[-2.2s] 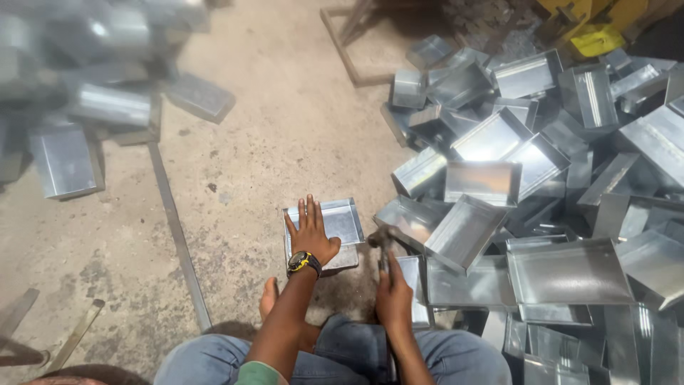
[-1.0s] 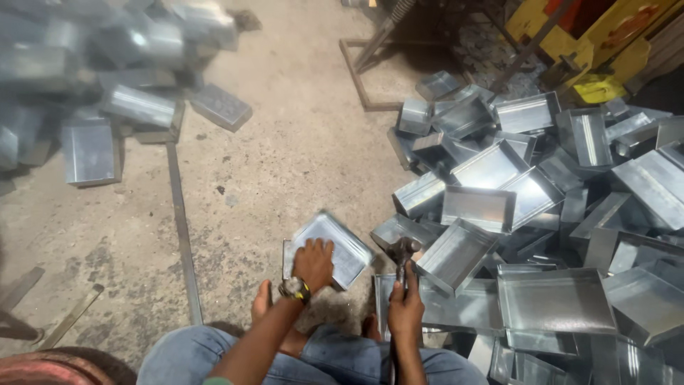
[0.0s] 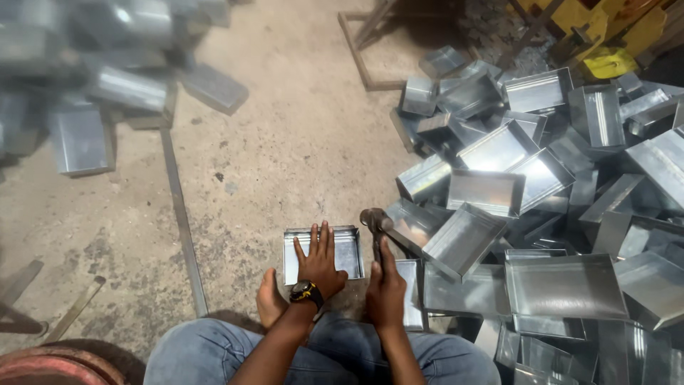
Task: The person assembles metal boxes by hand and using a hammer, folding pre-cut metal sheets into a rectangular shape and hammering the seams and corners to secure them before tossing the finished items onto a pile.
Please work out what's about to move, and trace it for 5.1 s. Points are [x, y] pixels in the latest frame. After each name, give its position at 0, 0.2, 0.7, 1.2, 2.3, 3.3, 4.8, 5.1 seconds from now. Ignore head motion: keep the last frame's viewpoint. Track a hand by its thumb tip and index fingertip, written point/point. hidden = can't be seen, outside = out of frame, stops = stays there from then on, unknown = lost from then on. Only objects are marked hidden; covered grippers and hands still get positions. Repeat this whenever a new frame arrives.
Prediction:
ball-peen hammer: [378, 235] [383, 249] [424, 243] [423, 243] [386, 253] [348, 253] [422, 255] [422, 249]
folded sheet-metal box: [323, 256] [324, 256] [322, 241] [320, 240] [325, 242] [352, 231] [320, 245] [318, 243]
left hand: [342, 277]/[329, 232] [327, 253]/[329, 225] [336, 249]/[327, 229] [339, 251]/[325, 232] [333, 244]/[328, 220] [319, 255]/[305, 239] [322, 246]/[321, 235] [318, 242]/[318, 233]
right hand: [376, 272]/[384, 246] [378, 265]/[386, 242] [418, 279]/[430, 251] [413, 276]/[428, 249] [383, 277]/[391, 252] [347, 282]/[353, 258] [408, 275]/[412, 268] [412, 278]/[429, 251]

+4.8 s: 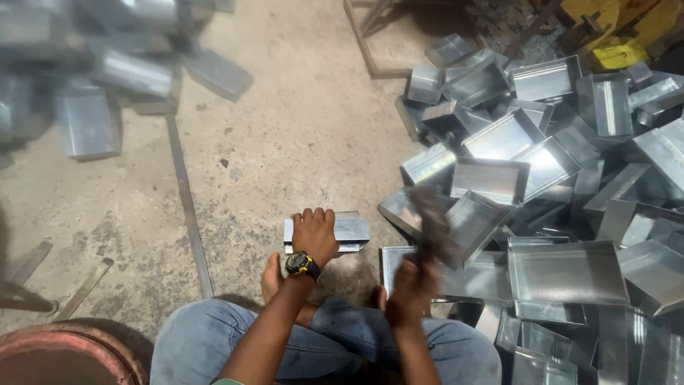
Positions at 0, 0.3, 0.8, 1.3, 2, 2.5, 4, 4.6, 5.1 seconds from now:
ball-peen hammer: [430, 241] [429, 235] [384, 236] [430, 244] [477, 253] [485, 254] [393, 237] [391, 241] [384, 256]
folded sheet-metal box: [327, 232] [325, 230] [328, 227] [344, 256] hidden hidden hidden hidden hidden
folded sheet-metal box: [472, 228] [472, 228] [472, 228] [472, 228] [474, 227] [405, 244] [331, 247] [331, 236] [323, 231]
left hand: [329, 233]/[328, 223] [325, 229]/[325, 221] [329, 233]/[329, 221] [339, 249]/[325, 233] [438, 230]/[429, 213] [387, 273]/[380, 267] [327, 236]/[321, 218] [339, 250]/[340, 209] [342, 240]/[324, 199]
right hand: [415, 261]/[419, 253] [419, 264]/[436, 238] [385, 269]/[394, 244] [422, 263]/[437, 240] [466, 262]/[483, 249] [472, 266]/[488, 251] [390, 255]/[397, 236] [389, 268]/[400, 245] [380, 272]/[386, 247]

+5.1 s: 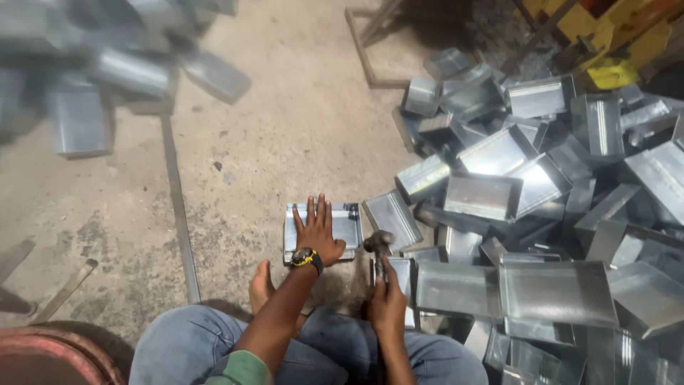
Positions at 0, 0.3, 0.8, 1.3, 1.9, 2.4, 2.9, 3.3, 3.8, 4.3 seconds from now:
ball-peen hammer: [382, 257] [375, 233] [404, 239] [522, 294] [398, 235] [381, 240] [398, 237] [374, 239] [329, 235] [384, 207]
folded sheet-metal box: [323, 228] [320, 243] [323, 248] [329, 225] [331, 230] [323, 239] [333, 239] [337, 239] [341, 228] [319, 236]
left hand: [340, 239]/[325, 196] [336, 263]/[323, 219] [315, 224]/[318, 223] [321, 226]/[327, 214] [325, 234]/[327, 221] [323, 227]/[327, 216] [310, 226]/[319, 192] [314, 243]/[304, 223] [310, 226]/[301, 214] [325, 208]/[323, 204]
right hand: [377, 272]/[384, 248] [370, 260]/[378, 237] [393, 269]/[410, 247] [481, 324]/[533, 313] [393, 264]/[406, 240] [379, 259]/[389, 238] [393, 258]/[409, 237] [367, 267]/[365, 260] [327, 252]/[335, 251] [379, 232]/[380, 239]

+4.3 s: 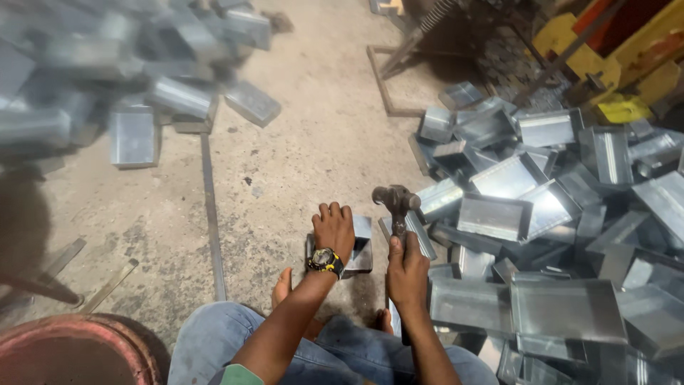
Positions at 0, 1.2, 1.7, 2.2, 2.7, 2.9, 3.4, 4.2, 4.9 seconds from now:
ball-peen hammer: [399, 218] [391, 240] [384, 241] [431, 244] [474, 246] [476, 242] [451, 242] [389, 251] [387, 245]
folded sheet-metal box: [344, 237] [324, 246] [330, 247] [279, 126] [241, 79] [224, 58] stops
folded sheet-metal box: [411, 235] [411, 235] [411, 235] [411, 235] [411, 235] [410, 230] [353, 239] [333, 233] [330, 257]
left hand: [343, 222]/[342, 218] [329, 239]/[331, 234] [336, 242]/[337, 228] [276, 154]/[261, 163] [389, 250]/[397, 241] [391, 254]/[389, 254] [352, 266]/[350, 265] [340, 231]/[323, 205] [332, 264]/[323, 234]
right hand: [394, 240]/[395, 248] [389, 257]/[389, 259] [382, 255]/[385, 257] [426, 259]/[418, 268] [471, 255]/[457, 261] [470, 252]/[458, 258] [446, 253]/[436, 262] [384, 268]/[385, 273] [384, 269]/[383, 271]

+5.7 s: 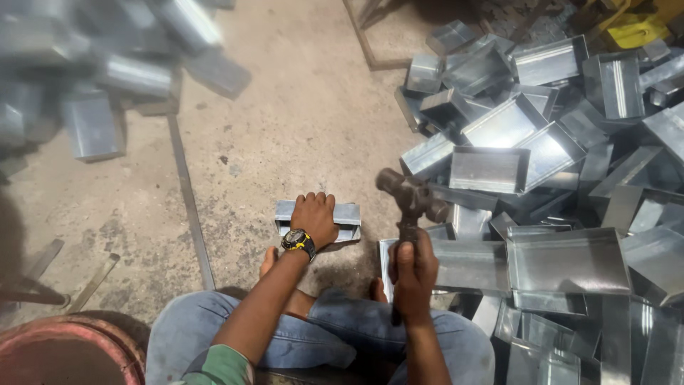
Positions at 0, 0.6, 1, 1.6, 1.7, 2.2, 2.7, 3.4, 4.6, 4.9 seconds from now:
ball-peen hammer: [409, 217] [373, 224] [384, 218] [332, 227] [345, 223] [338, 230] [358, 227] [382, 214] [324, 203] [309, 203]
folded sheet-metal box: [317, 216] [317, 217] [347, 212] [346, 208] [345, 209] [338, 204] [334, 206] [309, 218] [346, 207] [348, 207]
left hand: [332, 222]/[329, 206] [329, 213]/[328, 204] [326, 226]/[313, 204] [329, 225]/[317, 206] [326, 223]/[316, 205] [326, 226]/[314, 209] [319, 221]/[311, 203] [316, 212]/[319, 197] [320, 220]/[309, 202] [318, 222]/[306, 199]
right hand: [405, 246]/[395, 234] [377, 242]/[373, 244] [380, 257]/[399, 220] [343, 256]/[347, 223] [349, 253]/[357, 222] [341, 262]/[343, 235] [356, 257]/[366, 231] [379, 237]/[391, 212] [334, 226]/[333, 201] [315, 226]/[307, 193]

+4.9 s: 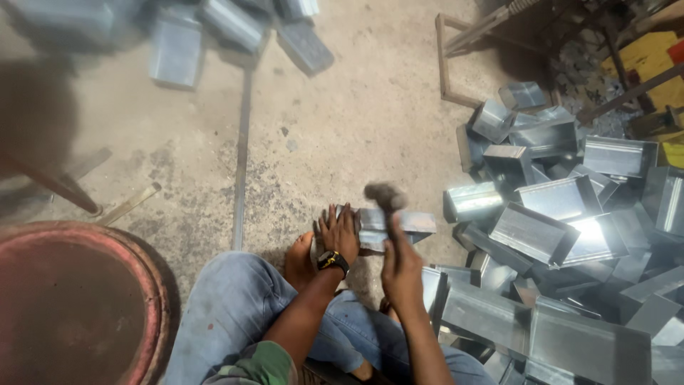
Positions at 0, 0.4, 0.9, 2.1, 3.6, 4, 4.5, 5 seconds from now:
ball-peen hammer: [389, 214] [376, 229] [394, 224] [386, 240] [428, 245] [460, 246] [441, 264] [469, 253]
folded sheet-metal box: [395, 227] [393, 226] [368, 229] [390, 229] [376, 226] [361, 223] [346, 239] [362, 222]
left hand: [351, 229]/[348, 203] [351, 222]/[349, 203] [343, 232]/[338, 235] [349, 226]/[344, 214] [346, 230]/[345, 204] [360, 222]/[363, 216] [360, 223]/[353, 216] [369, 217]/[372, 211]
right hand: [384, 236]/[395, 204] [374, 260]/[379, 231] [388, 255]/[401, 229] [383, 262]/[393, 239] [417, 274]/[434, 251] [445, 279]/[462, 258] [426, 290]/[443, 272] [454, 280]/[475, 260]

